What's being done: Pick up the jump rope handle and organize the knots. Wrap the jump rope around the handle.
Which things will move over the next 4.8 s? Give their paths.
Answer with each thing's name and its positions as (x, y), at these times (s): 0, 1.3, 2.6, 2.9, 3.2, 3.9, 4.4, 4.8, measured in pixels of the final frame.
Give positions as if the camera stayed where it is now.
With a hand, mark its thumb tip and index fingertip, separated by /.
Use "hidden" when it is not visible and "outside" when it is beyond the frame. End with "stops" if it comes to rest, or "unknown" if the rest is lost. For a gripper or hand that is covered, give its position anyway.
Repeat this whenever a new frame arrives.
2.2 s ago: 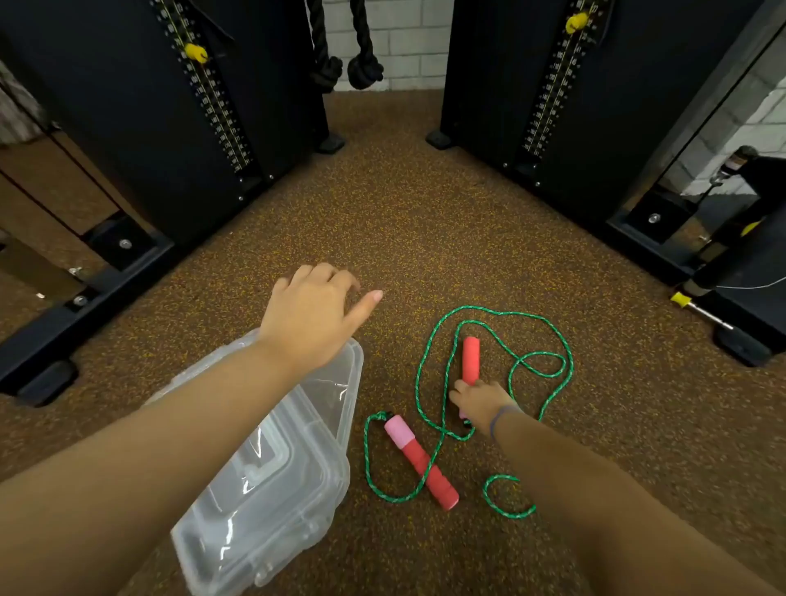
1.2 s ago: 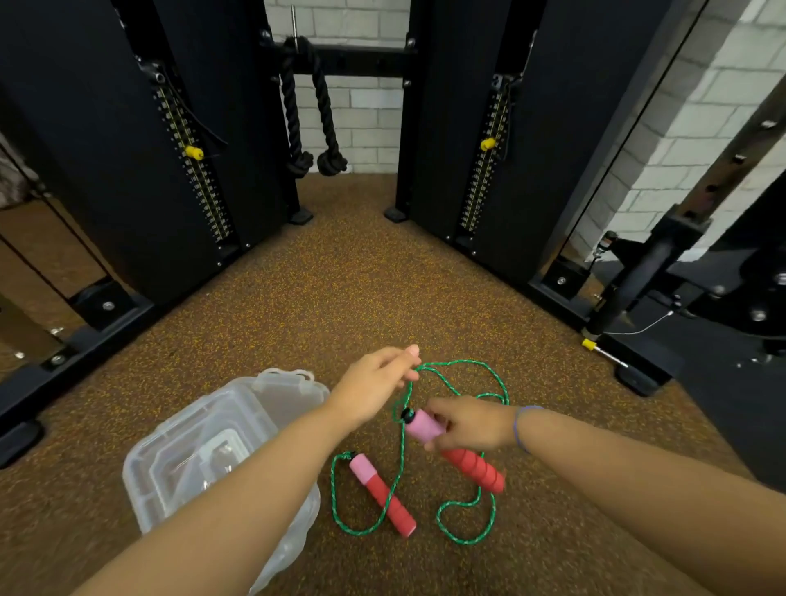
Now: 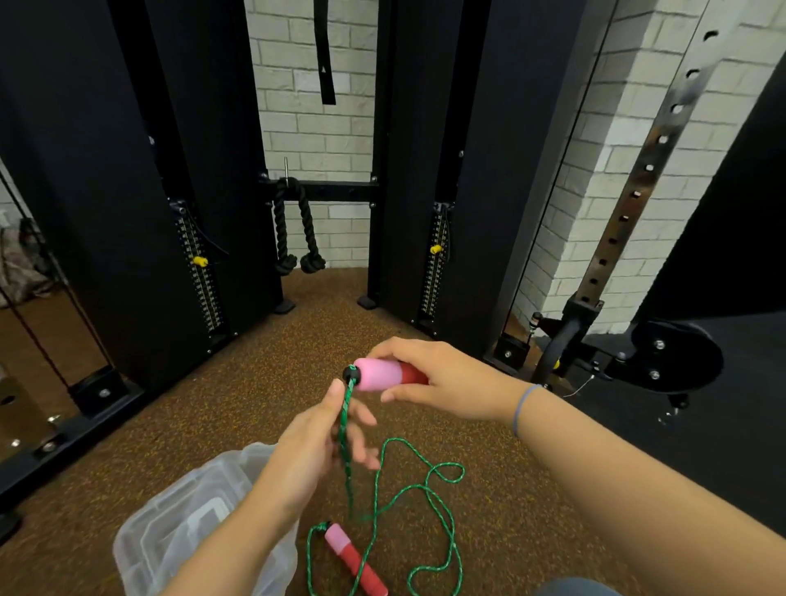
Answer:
green jump rope with red and pink handles: (387, 381) (351, 460) (338, 442) (323, 454) (282, 424) (248, 463) (280, 445) (243, 442)
left hand: (338, 384)/(376, 424) (328, 366)/(370, 359) (327, 375)/(344, 363) (334, 384)/(344, 382) (270, 344)/(284, 356) (296, 414)/(322, 412) (287, 380)/(318, 378) (243, 362)/(309, 352)
right hand: (378, 397)/(365, 362) (340, 445)/(332, 432) (325, 423)/(319, 402) (300, 447)/(311, 415) (280, 523)/(287, 488) (311, 401)/(348, 410) (306, 357)/(323, 389) (285, 435)/(305, 485)

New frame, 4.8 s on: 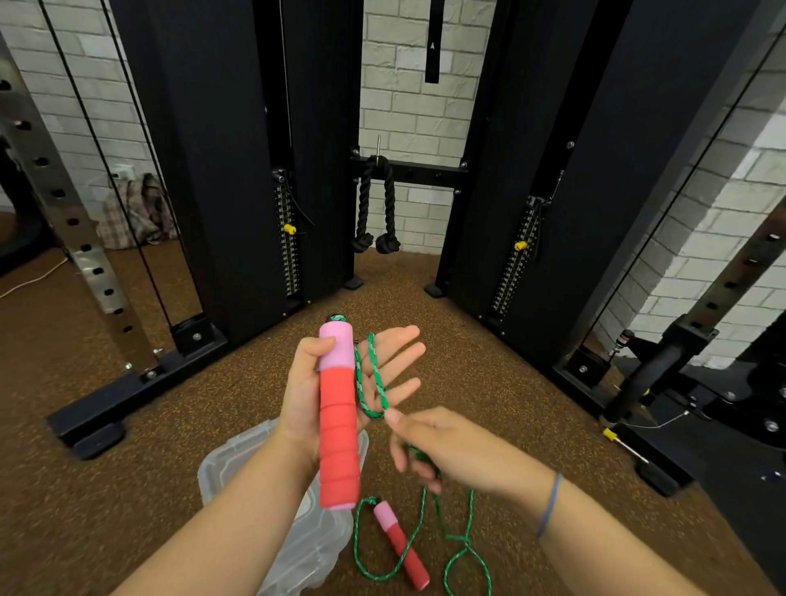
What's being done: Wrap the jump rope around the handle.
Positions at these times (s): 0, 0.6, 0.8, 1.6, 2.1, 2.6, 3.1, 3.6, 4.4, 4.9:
green jump rope with red and pink handles: (344, 412) (343, 445) (347, 455) (366, 411) (312, 398) (328, 405) (355, 442) (379, 430) (337, 399) (359, 421)
left hand: (352, 334)/(410, 334) (393, 391)/(455, 402) (399, 397)/(465, 411) (383, 369)/(379, 321) (313, 310)/(379, 300) (349, 319)/(424, 323) (380, 386)/(442, 380) (377, 357)/(398, 358) (322, 323)/(386, 316) unknown
right hand: (383, 413)/(400, 468) (419, 460)/(425, 474) (461, 406)/(415, 410) (407, 389)/(385, 383) (405, 395)/(362, 430) (384, 469)/(380, 496) (426, 341)/(399, 344) (419, 333)/(399, 332) (390, 450)/(369, 494) (409, 450)/(394, 473)

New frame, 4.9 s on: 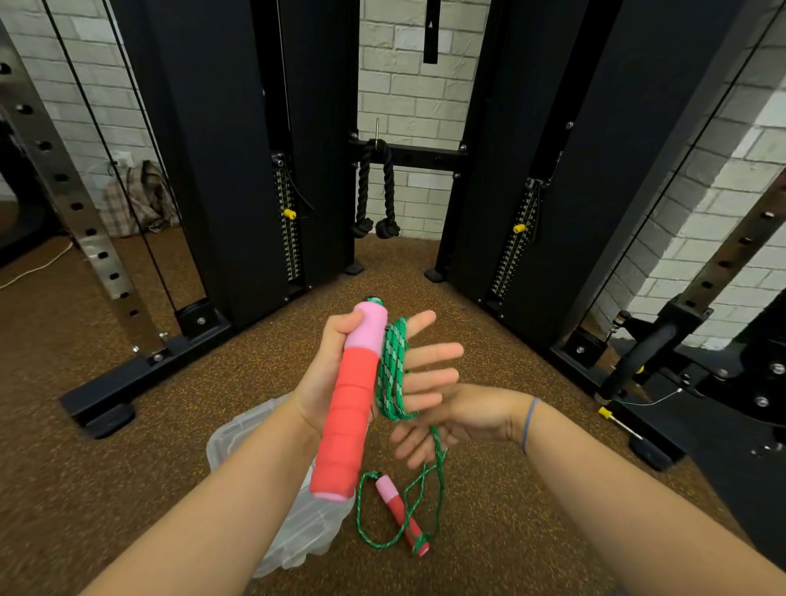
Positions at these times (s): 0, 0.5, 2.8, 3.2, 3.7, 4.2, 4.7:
green jump rope with red and pink handles: (359, 391) (358, 413) (372, 432) (371, 425) (352, 372) (336, 374) (359, 400)
right hand: (407, 418)/(393, 439) (424, 346)/(413, 363) (421, 362)/(383, 354) (433, 357)/(397, 345) (412, 367)/(391, 384) (408, 450)/(391, 472) (413, 405)/(393, 422)

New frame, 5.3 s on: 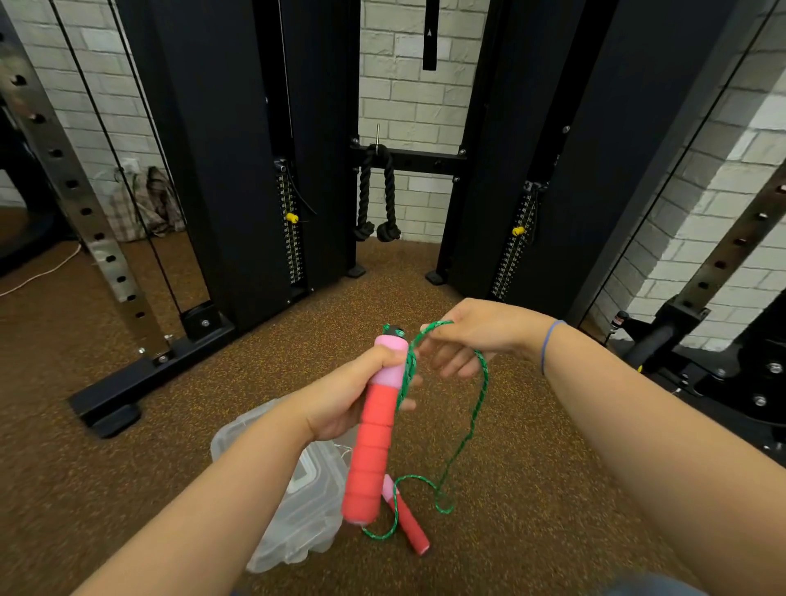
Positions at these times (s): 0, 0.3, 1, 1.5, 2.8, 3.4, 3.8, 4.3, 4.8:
green jump rope with red and pink handles: (378, 415) (370, 391) (362, 375) (366, 385) (365, 376) (346, 370) (350, 388) (358, 414) (366, 404)
left hand: (408, 363)/(420, 363) (378, 342)/(393, 333) (358, 319)/(401, 297) (377, 327)/(446, 318) (365, 319)/(390, 315) (332, 296)/(381, 295) unknown
right hand: (421, 331)/(418, 358) (405, 337)/(398, 355) (389, 410)/(387, 443) (394, 418)/(381, 446) (396, 364)/(399, 388) (385, 427)/(396, 454) (390, 412)/(385, 438) (408, 359)/(406, 365) (401, 357)/(418, 366)

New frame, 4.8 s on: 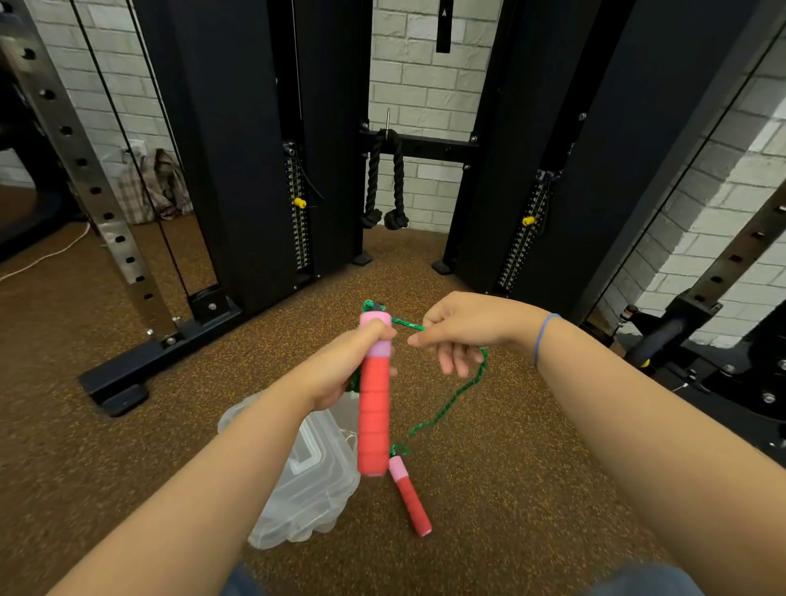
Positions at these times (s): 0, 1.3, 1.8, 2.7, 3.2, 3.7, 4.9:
green jump rope with red and pink handles: (375, 387) (347, 357) (343, 374) (377, 353) (332, 315) (322, 338) (378, 397)
right hand: (410, 341)/(428, 351) (403, 385)/(376, 394) (413, 310)/(387, 304) (412, 309)/(396, 300) (397, 355)/(373, 364) (396, 379)/(379, 402) (431, 326)/(398, 312)

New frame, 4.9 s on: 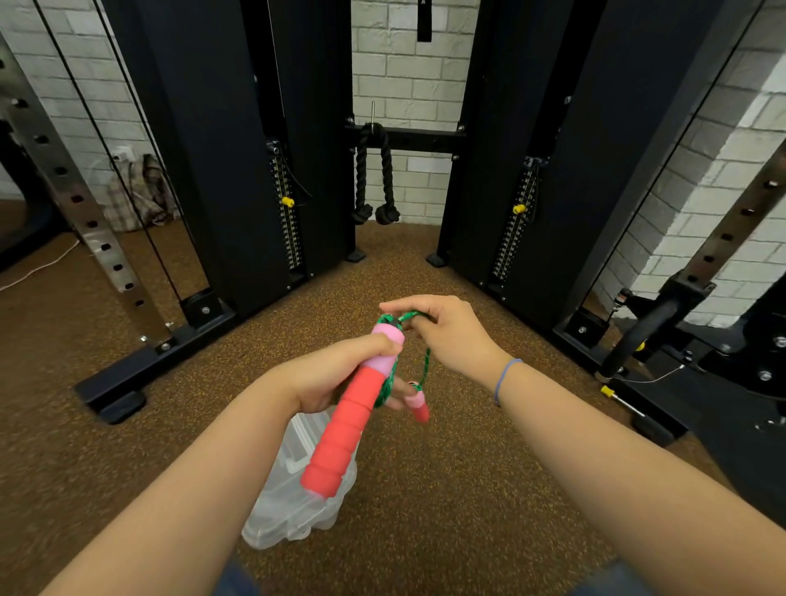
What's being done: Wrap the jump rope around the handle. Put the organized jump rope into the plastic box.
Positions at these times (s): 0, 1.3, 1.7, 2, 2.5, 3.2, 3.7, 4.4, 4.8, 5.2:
green jump rope with red and pink handles: (362, 393) (326, 331) (313, 350) (321, 364) (358, 412) (364, 362) (333, 338) (310, 345) (317, 347) (341, 356)
left hand: (407, 353)/(407, 369) (297, 278)/(355, 298) unknown
right hand: (414, 320)/(380, 307) (367, 395)/(356, 413) (375, 390)/(353, 405) (398, 373)/(377, 382) (410, 374)/(407, 386) (376, 340)/(392, 357) (346, 331)/(364, 356) (346, 366)/(362, 378) (373, 394)/(373, 366) (396, 361)/(374, 328)

